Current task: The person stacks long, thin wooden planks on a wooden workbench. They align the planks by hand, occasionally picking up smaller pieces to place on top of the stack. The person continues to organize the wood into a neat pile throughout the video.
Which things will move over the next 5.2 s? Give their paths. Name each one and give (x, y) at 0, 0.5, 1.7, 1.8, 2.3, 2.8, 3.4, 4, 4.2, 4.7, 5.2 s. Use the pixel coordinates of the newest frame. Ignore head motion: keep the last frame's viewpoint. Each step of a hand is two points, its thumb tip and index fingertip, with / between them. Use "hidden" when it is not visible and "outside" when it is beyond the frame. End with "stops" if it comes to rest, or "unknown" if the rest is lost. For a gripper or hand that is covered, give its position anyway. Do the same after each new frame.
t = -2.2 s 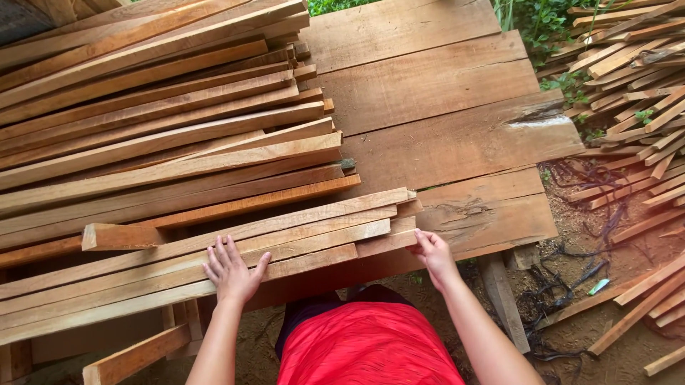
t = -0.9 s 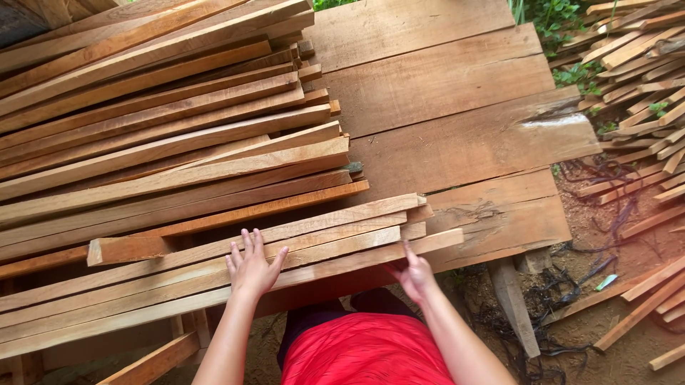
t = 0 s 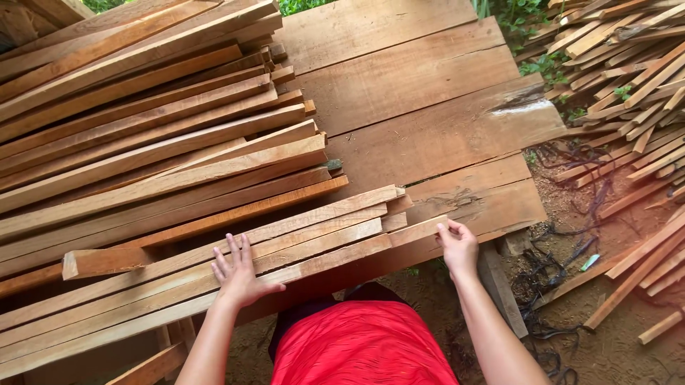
long pale wooden plank with pointed end: (198, 255) (198, 255) (198, 255) (198, 255) (198, 255) (198, 255) (198, 255) (199, 260) (200, 263) (186, 271) (186, 278)
long tan wooden plank: (194, 273) (194, 273) (194, 273) (194, 273) (194, 273) (194, 273) (171, 289) stops
long yellowish wooden plank: (190, 290) (190, 290) (176, 295) (175, 292) (179, 301) (175, 302) (174, 306) (179, 303) (179, 303) (179, 303) (184, 308)
long whitish wooden plank with brown end: (246, 289) (172, 314) stops
left hand: (284, 289)/(241, 232) (285, 273)/(246, 232) (273, 238)/(245, 222) (275, 238)/(248, 222) (278, 236)/(258, 226) (281, 236)/(265, 231) (279, 234)/(267, 230) (282, 235)/(272, 231) (281, 233)/(271, 229) (283, 237)/(272, 234) (277, 238)/(269, 236)
right hand: (443, 224)/(444, 220) (401, 238)/(405, 232) (359, 243)/(360, 235) (359, 242)/(360, 234) (352, 246)/(356, 245) (398, 217)/(397, 210) (338, 253)/(339, 240) (401, 203)/(403, 195) (385, 211)/(389, 204) (360, 230)/(362, 218) (356, 245)/(363, 240)

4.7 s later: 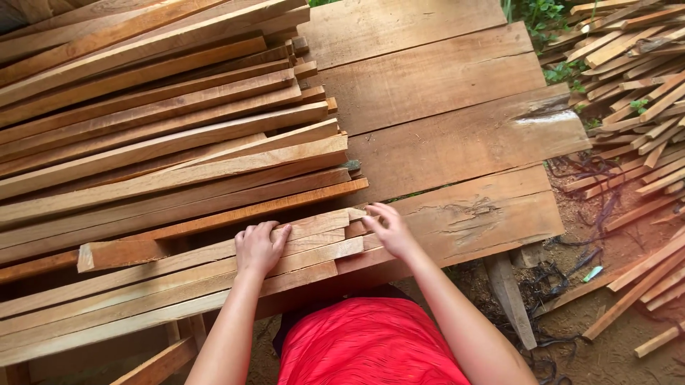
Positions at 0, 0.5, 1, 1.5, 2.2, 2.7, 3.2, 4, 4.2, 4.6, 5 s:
left hand: (288, 226)/(275, 223) (281, 227)/(273, 225) (327, 255)/(301, 223) (328, 252)/(306, 223) (322, 252)/(300, 223) (356, 242)/(330, 203) (360, 246)/(335, 205) stops
right hand: (367, 222)/(369, 209) (363, 237)/(369, 231) (338, 247)/(342, 245) (367, 228)/(367, 230) (360, 235)/(360, 238) (357, 241)/(354, 245) (363, 243)/(361, 247) (407, 231)/(404, 231) (410, 230)/(406, 230) (401, 243)/(407, 221) (404, 237)/(405, 217)

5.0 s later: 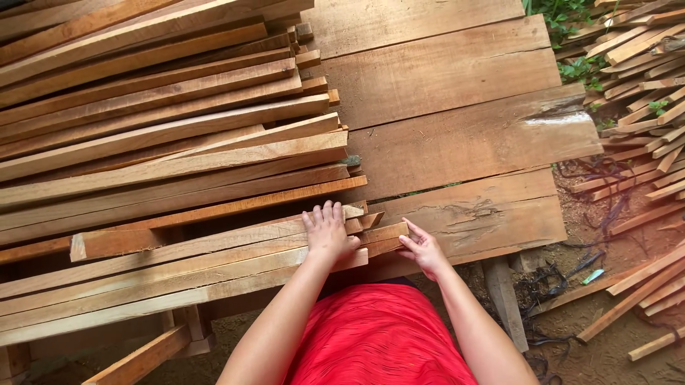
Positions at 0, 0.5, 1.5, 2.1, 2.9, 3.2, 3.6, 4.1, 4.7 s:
left hand: (357, 242)/(334, 200) (356, 242)/(335, 200) (360, 240)/(337, 210) (379, 235)/(356, 207) (365, 211)/(345, 215) (363, 214)/(345, 218) (362, 213)/(344, 218) (362, 213)/(342, 217) (357, 210)/(342, 220)
right hand: (401, 237)/(403, 217) (404, 236)/(402, 219) (373, 224)/(372, 222) (395, 217)/(393, 217) (405, 205)/(394, 208) (402, 208)/(390, 211) (391, 211)/(379, 215) (407, 208)/(387, 209) (382, 209)/(381, 207)

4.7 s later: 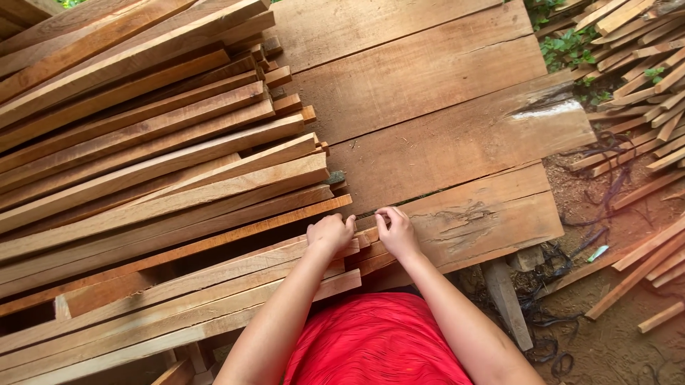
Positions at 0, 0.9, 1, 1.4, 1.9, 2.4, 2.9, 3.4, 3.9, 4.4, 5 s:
long pale wooden plank with pointed end: (179, 284) (183, 278) (182, 279) (188, 276) (209, 267) (212, 269) (209, 265) stops
left hand: (352, 219)/(338, 229) (367, 220)/(356, 221) (370, 221)/(360, 220) (382, 215)/(372, 212) (401, 226)/(378, 212) (382, 233)/(377, 212) (376, 232)/(369, 215) (375, 230)/(364, 212) (373, 227)/(367, 210) (377, 217)/(371, 211) (378, 214)/(366, 203)
right hand: (378, 216)/(378, 213) (366, 219)/(362, 216) (368, 217)/(363, 213) (380, 213)/(373, 208) (411, 189)/(402, 195) (410, 167)/(380, 195) (403, 172)/(373, 198) (401, 173)/(372, 196) (398, 176)/(374, 197) (398, 171)/(371, 196) (408, 186)/(395, 202)

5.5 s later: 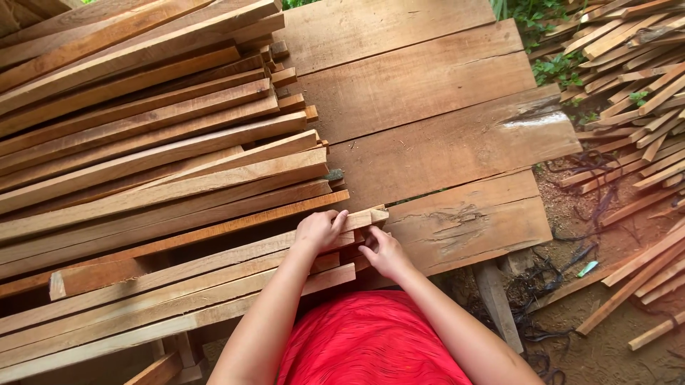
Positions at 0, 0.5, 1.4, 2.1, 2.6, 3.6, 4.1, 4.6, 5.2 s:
long pale wooden plank with pointed end: (187, 268) (191, 265) (187, 267) (183, 271) (182, 268) (194, 254) stops
long tan wooden plank: (179, 290) (179, 290) (187, 285) (188, 286) (186, 283) (199, 269) stops
long yellowish wooden plank: (170, 309) (170, 309) (170, 309) (170, 309) (170, 309) (143, 310) (131, 320) (145, 320) (222, 299)
left hand: (346, 213)/(339, 218) (344, 209)/(337, 217) (342, 209)/(336, 220) (344, 211)/(338, 220) (344, 214)/(336, 221) (325, 233)/(315, 209) (324, 232)/(313, 207) (324, 223)/(317, 213) (347, 234)/(319, 227)
right hand: (361, 247)/(369, 231) (358, 240)/(368, 229) (378, 230)/(379, 226) (379, 188)/(363, 206) (387, 190)/(376, 203) (333, 250)/(336, 249) (327, 246)/(330, 241) (333, 253)/(335, 249) (427, 224)/(419, 229)

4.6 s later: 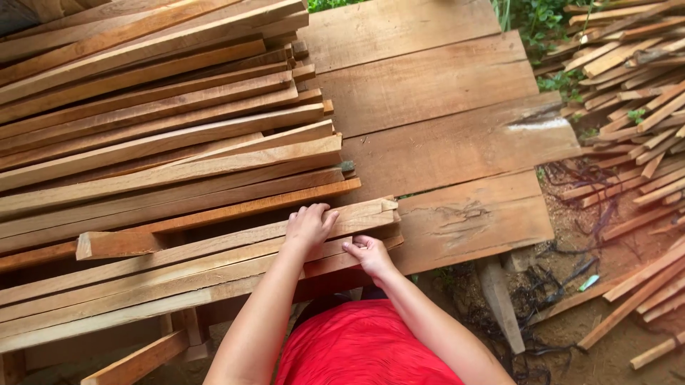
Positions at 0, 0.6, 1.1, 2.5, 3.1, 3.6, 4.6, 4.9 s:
long yellowish wooden plank: (177, 286) (261, 262) stops
left hand: (337, 213)/(328, 206) (359, 223)/(330, 219) (360, 221)/(332, 218) (365, 217)/(338, 214) (362, 217)/(336, 214) (364, 216)/(338, 211) (375, 247)/(352, 197) (384, 244)/(358, 194)
right hand: (344, 244)/(345, 242) (432, 218)/(424, 225) (407, 199)/(391, 207) (402, 200)/(383, 205) (434, 202)/(415, 211) (424, 201)/(400, 214) (419, 194)/(407, 199) (415, 196)/(402, 202)

